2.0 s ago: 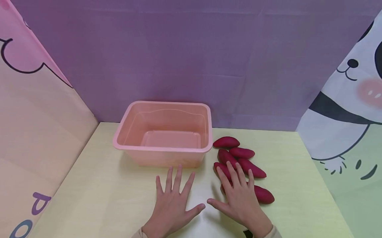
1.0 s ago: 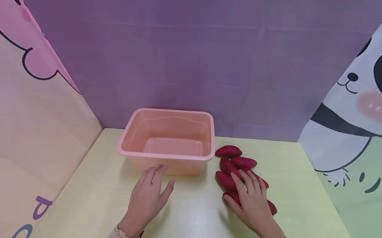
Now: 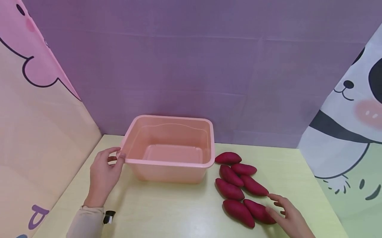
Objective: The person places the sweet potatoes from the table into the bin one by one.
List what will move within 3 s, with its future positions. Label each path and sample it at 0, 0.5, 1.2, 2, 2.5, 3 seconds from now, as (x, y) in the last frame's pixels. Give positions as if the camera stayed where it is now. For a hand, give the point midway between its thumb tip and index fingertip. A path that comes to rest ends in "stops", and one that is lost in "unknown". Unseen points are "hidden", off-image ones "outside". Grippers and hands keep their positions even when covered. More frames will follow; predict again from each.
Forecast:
purple-red sweet potato: (259, 212) (260, 212) (263, 201) (216, 134) (172, 123) (169, 137)
right hand: (258, 198) (259, 209) (262, 199) (220, 137) (174, 123) (166, 134)

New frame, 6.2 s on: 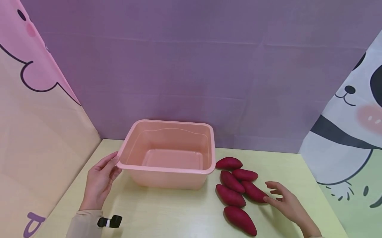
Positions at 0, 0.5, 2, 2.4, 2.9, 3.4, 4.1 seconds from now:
purple-red sweet potato: (254, 192) (255, 192) (256, 192) (255, 189) (250, 176) (235, 152) (191, 128)
right hand: (257, 187) (254, 189) (257, 191) (257, 188) (252, 176) (238, 154) (196, 128)

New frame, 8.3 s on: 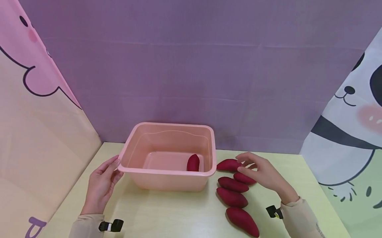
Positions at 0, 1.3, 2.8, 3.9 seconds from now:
purple-red sweet potato: (245, 178) (246, 178) (241, 158) (211, 138)

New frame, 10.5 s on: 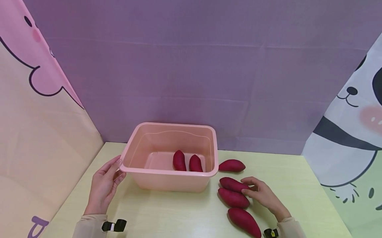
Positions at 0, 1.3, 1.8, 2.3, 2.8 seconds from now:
purple-red sweet potato: (235, 185) (236, 177) (238, 162) (230, 147) (202, 128)
right hand: (235, 184) (238, 175) (241, 161) (233, 146) (208, 129)

